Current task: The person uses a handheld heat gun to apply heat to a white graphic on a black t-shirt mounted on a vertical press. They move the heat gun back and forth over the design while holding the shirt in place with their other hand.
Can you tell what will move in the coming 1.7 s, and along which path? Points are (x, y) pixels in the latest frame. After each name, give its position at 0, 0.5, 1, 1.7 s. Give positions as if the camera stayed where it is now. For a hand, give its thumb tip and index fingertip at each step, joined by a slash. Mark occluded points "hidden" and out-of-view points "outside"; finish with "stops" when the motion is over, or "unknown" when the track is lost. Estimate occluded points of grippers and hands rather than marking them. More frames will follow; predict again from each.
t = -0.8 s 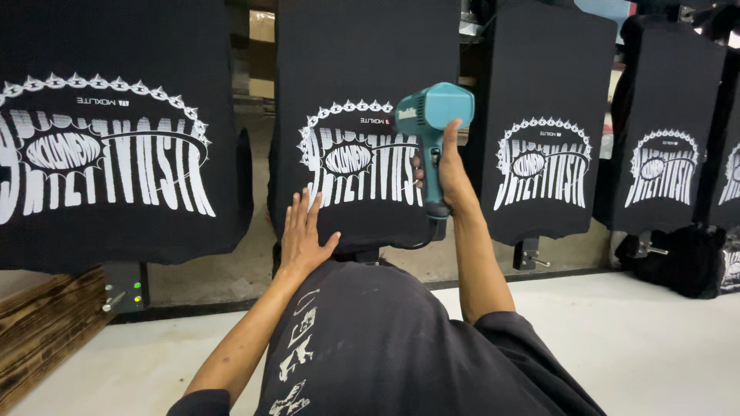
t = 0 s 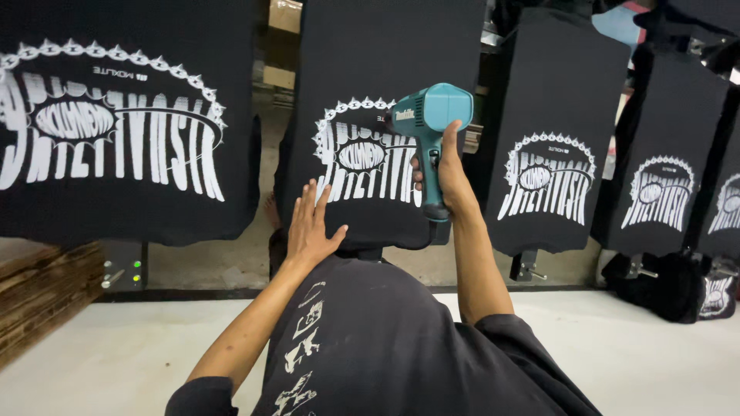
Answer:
teal heat gun: (435, 131) (367, 133) (403, 124) (427, 124)
right hand: (465, 122)/(413, 157) (386, 121)/(358, 162) (420, 116)/(382, 144) (445, 120)/(401, 146)

